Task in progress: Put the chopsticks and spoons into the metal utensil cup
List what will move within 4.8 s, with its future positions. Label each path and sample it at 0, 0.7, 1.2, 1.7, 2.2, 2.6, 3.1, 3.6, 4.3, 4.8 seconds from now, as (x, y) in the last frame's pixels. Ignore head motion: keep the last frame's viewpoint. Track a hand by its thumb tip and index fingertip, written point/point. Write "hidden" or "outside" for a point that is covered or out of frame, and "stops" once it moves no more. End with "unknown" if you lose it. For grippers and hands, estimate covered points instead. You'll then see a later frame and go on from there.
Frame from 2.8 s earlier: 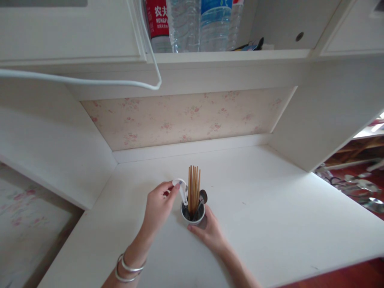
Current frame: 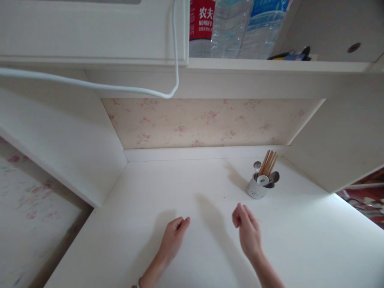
left hand: (189, 218)/(180, 231) (186, 221)/(184, 233) (185, 221)/(183, 233) (185, 221)/(183, 233) (185, 222)/(183, 234) (185, 222)/(184, 233) (186, 222)/(184, 233) (186, 221)/(183, 233) (184, 219)/(175, 232) (178, 216)/(174, 228)
right hand: (239, 205)/(239, 221) (185, 221)/(184, 238) (185, 221)/(186, 238) (185, 221)/(186, 238) (185, 221)/(186, 237) (185, 222)/(185, 238) (185, 222)/(185, 238) (185, 221)/(185, 237) (259, 199)/(280, 197) unknown

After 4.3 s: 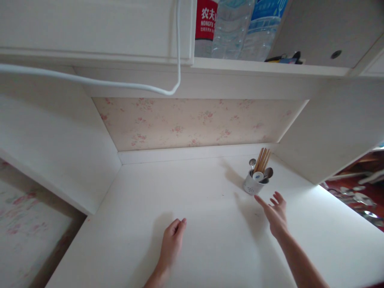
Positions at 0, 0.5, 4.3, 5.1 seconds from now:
perforated metal utensil cup: (254, 184) hidden hidden (218, 249)
bunch of wooden chopsticks and metal spoons: (262, 162) hidden (142, 198) (145, 189)
white ceramic soup spoon: (257, 177) hidden (157, 170) (157, 170)
left hand: (186, 219)/(178, 233) (180, 217)/(176, 229) (158, 168)/(148, 167) (159, 162)/(154, 162)

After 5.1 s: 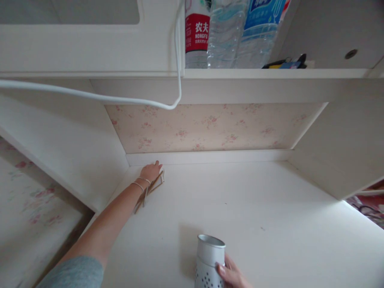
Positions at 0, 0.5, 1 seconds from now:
left hand: (162, 166)/(158, 165) (147, 168)/(143, 167) (147, 178)/(145, 175)
right hand: (221, 268)/(202, 248) (219, 268)/(204, 247) (217, 255)/(205, 240)

